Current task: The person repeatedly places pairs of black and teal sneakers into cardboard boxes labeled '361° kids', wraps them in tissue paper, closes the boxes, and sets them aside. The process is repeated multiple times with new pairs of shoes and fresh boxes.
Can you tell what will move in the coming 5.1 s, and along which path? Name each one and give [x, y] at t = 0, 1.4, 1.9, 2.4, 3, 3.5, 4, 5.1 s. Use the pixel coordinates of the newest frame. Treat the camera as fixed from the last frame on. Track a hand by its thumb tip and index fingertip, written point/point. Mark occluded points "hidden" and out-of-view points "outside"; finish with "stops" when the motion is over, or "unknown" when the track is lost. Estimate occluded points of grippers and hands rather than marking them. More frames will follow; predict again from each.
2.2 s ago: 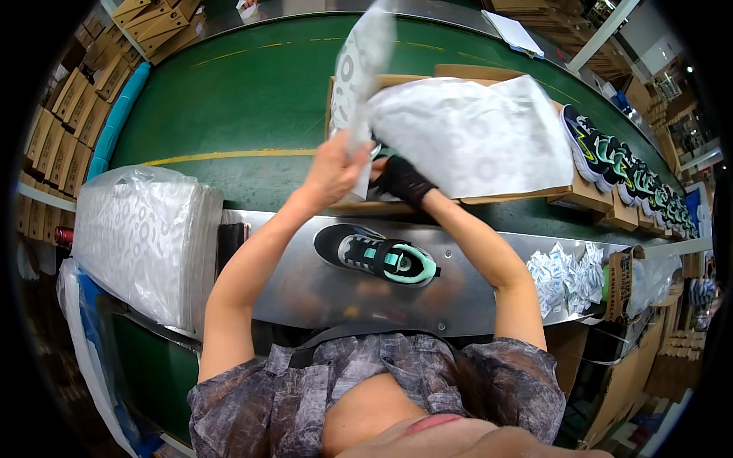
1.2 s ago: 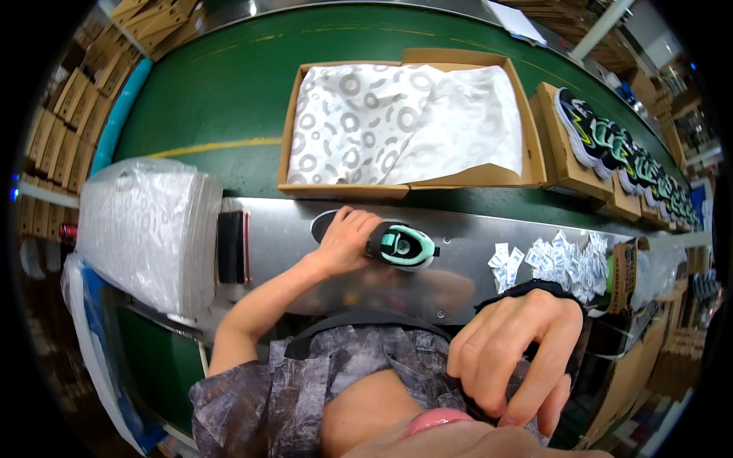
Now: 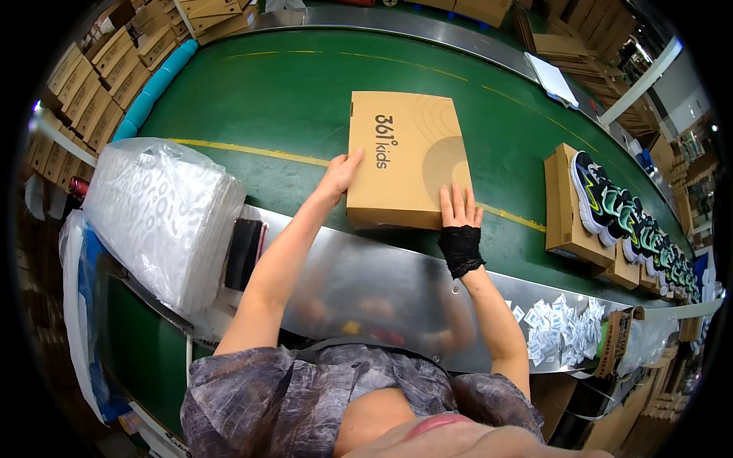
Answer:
361° kids cardboard shoebox: [407, 158] [306, 166] hidden hidden hidden hidden hidden hidden
361° kids cardboard shoebox: [573, 215] [573, 215] [573, 215] [573, 215] [573, 215] [537, 205] [467, 204] [467, 204]
black and teal sneaker: [590, 195] [590, 195] [582, 187] [555, 209] [380, 324] stops
black and teal sneaker: [613, 206] [613, 206] [609, 199] [588, 213] [422, 294] [411, 288] stops
small white desiccant packets: hidden hidden hidden hidden [508, 331] [508, 331] [508, 329] [459, 208]
left hand: [358, 149]/[359, 160] [238, 184]/[269, 177] [131, 258]/[136, 246] [197, 182]/[200, 167] [426, 262]/[409, 266] [479, 258]/[484, 221] [388, 229]/[384, 218] [182, 206]/[178, 193]
right hand: [450, 214]/[446, 190] [470, 270]/[480, 265] [579, 206]/[594, 194] [557, 230]/[573, 217] [515, 227]/[522, 220] [575, 213]/[601, 188] [522, 303]/[534, 302] [481, 241]/[492, 227]

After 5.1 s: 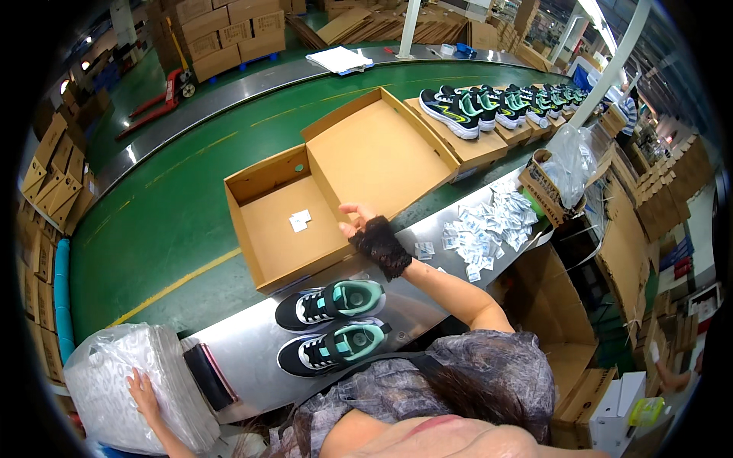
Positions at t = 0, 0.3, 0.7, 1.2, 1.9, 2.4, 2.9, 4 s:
361° kids cardboard shoebox: [286, 220] [292, 220] [288, 222] [298, 240] stops
black and teal sneaker: [332, 348] [332, 348] [332, 348] [332, 348] [332, 348] [332, 348] [332, 348] [281, 193]
white patterned tissue paper: hidden [131, 376] [129, 380] [129, 320] [220, 196] [218, 251] [274, 208] [269, 201]
left hand: [145, 377]/[135, 370] [135, 372]/[133, 372] [127, 375]/[127, 379] [74, 318]/[80, 300] [285, 231]/[265, 194] [293, 236]/[284, 230] [222, 255]/[202, 252] [189, 235]/[190, 232]
right hand: [343, 229]/[345, 212] [352, 237]/[351, 219] [362, 245]/[360, 229] [288, 292]/[271, 264] [298, 166]/[304, 178] [298, 169]/[307, 181] [448, 123]/[454, 139] [286, 207]/[293, 209]

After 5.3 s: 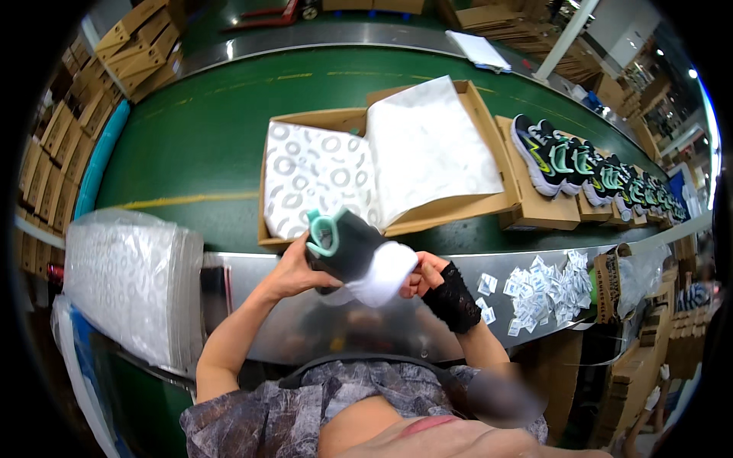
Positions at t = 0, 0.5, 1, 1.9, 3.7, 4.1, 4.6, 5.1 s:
361° kids cardboard shoebox: [321, 177] [336, 177] [353, 175] [395, 202] hidden hidden hidden hidden
361° kids cardboard shoebox: [541, 200] [541, 200] [541, 200] [541, 200] [470, 169] [428, 169] [356, 184] [356, 184]
black and teal sneaker: [357, 258] [357, 178] hidden hidden hidden hidden hidden hidden
black and teal sneaker: [564, 158] [564, 158] [564, 158] [564, 158] [370, 286] [362, 278] stops
left hand: [338, 273]/[333, 230] [356, 168]/[357, 184] [291, 170]/[302, 180] [329, 200]/[336, 203] [388, 268]/[377, 262] [429, 253]/[424, 209] [350, 226]/[344, 226] [154, 269]/[143, 264]
right hand: [413, 267]/[397, 261] [411, 226]/[415, 220] [405, 219]/[389, 196] [372, 284]/[369, 262] [476, 235]/[488, 204] [471, 220]/[497, 182] [463, 298]/[480, 279] [469, 289]/[476, 285]

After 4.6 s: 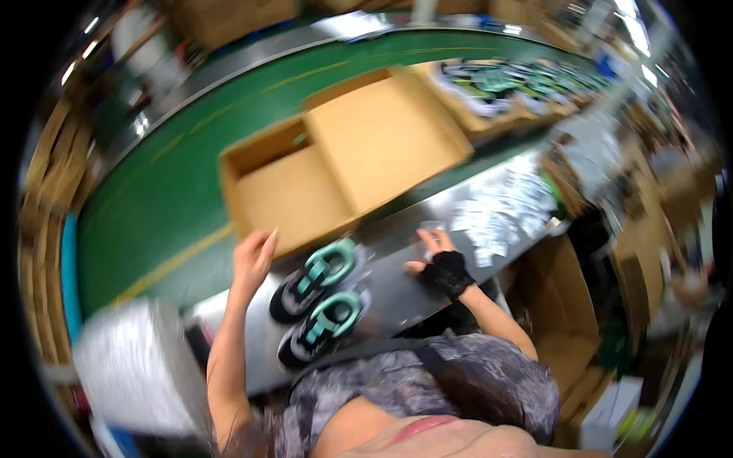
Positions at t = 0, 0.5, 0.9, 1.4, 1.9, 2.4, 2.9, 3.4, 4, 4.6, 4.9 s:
361° kids cardboard shoebox: [284, 192] [284, 192] [284, 192] [284, 192] [284, 192] [284, 192] [270, 209] [265, 213] [244, 229] [215, 265] [215, 265]
white patterned tissue paper: hidden hidden hidden [137, 369] [139, 369] [138, 367] [137, 368] [139, 370] [113, 363] [131, 335] [123, 339]
small white desiccant packets: hidden [406, 252] [405, 258] [403, 264] [333, 220] [249, 252] stops
left hand: [274, 237]/[272, 239] [147, 350]/[139, 351] [154, 350]/[141, 350] [155, 350]/[152, 347] [148, 349]/[150, 353] [151, 348]/[146, 349] [148, 356]/[148, 352] [154, 355]/[155, 360] [89, 364]/[98, 367] [100, 318]/[103, 300] [178, 343]/[129, 304]
right hand: [418, 257]/[426, 233] [424, 247]/[430, 240] [418, 246]/[425, 239] [413, 250]/[417, 247] [368, 181]/[367, 181] [293, 215]/[292, 205] [299, 247]/[277, 249] [298, 249]/[274, 248] [269, 279]/[245, 266] [161, 339]/[176, 335] [142, 318]/[153, 307]

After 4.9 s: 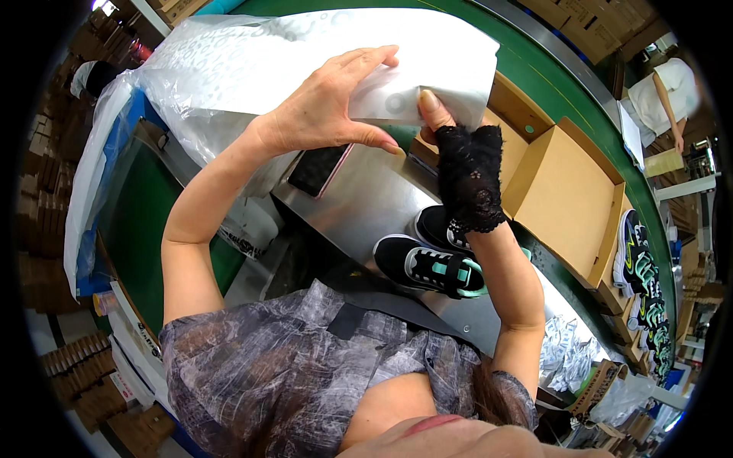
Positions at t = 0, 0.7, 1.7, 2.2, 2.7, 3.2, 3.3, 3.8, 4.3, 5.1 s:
black and teal sneaker: [429, 268] [429, 268] [429, 268] [429, 268] [420, 263] [597, 189] [597, 193] hidden hidden hidden
black and teal sneaker: [449, 232] [449, 232] [449, 232] [449, 232] [449, 232] [449, 232] [449, 232] [449, 232] [522, 219] [516, 104]
white patterned tissue paper: [344, 63] [395, 60] [558, 149] [551, 162] [555, 155] [541, 139] [534, 144] [552, 138] [537, 150] [545, 142]
left hand: [387, 144]/[405, 60] [359, 106]/[368, 99] [421, 54]/[400, 89] [423, 64]/[423, 72] [427, 116]/[431, 116] [413, 112]/[413, 116] [416, 109]/[413, 116] [494, 144]/[498, 139] [479, 145]/[483, 120] [505, 107]/[491, 123]
right hand: [427, 93]/[424, 98] [496, 114]/[496, 123] [626, 310]/[624, 313] [517, 320]/[534, 308] [452, 299]/[457, 293] [618, 195]/[609, 192] [616, 191]/[605, 191] [480, 161]/[480, 151] [501, 258]/[518, 246] [516, 238]/[526, 224]

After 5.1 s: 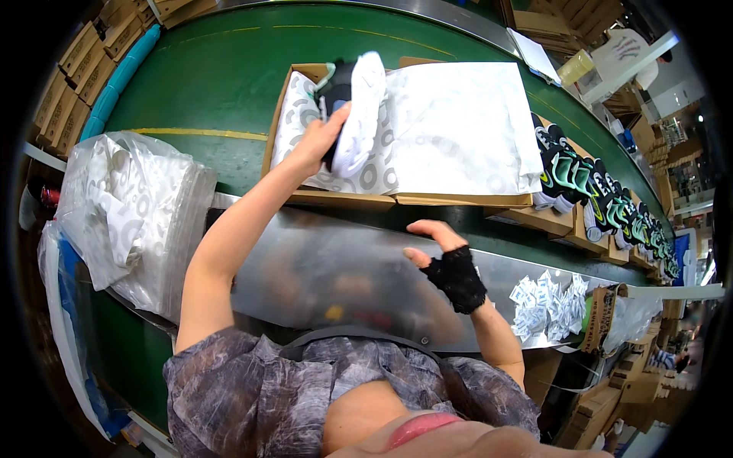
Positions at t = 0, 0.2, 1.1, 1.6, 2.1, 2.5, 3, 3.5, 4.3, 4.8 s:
361° kids cardboard shoebox: [332, 137] [344, 135] [370, 135] [420, 165] [406, 160] [74, 236] [114, 356] stops
black and teal sneaker: [349, 112] [376, 145] hidden hidden hidden hidden hidden hidden hidden hidden
black and teal sneaker: [547, 169] [547, 169] [547, 169] [547, 169] [547, 169] [527, 174] [445, 224] [343, 315] stops
black and teal sneaker: [570, 173] [570, 173] [570, 173] [570, 173] [570, 173] [556, 162] [478, 203] [379, 284] stops
white patterned tissue paper: [114, 218] [114, 218] [114, 218] [114, 218] [114, 218] [114, 218] [114, 218] [129, 245] [299, 158] [354, 155]
left hand: [352, 114]/[353, 133] [390, 143]/[383, 158] [308, 121]/[318, 133] [351, 153]/[355, 161] [322, 142]/[348, 146] [45, 290]/[38, 282] [120, 322]/[140, 323] [83, 249]/[79, 244] [362, 170]/[355, 166] [414, 56]/[411, 60]
right hand: [415, 249]/[420, 228] [430, 203]/[434, 192] [431, 195]/[423, 170] [376, 245]/[381, 213] [516, 180]/[535, 162] [541, 180]/[552, 165] [491, 260]/[510, 243] [429, 252]/[434, 230] [485, 262]/[493, 253] [407, 260]/[433, 203]

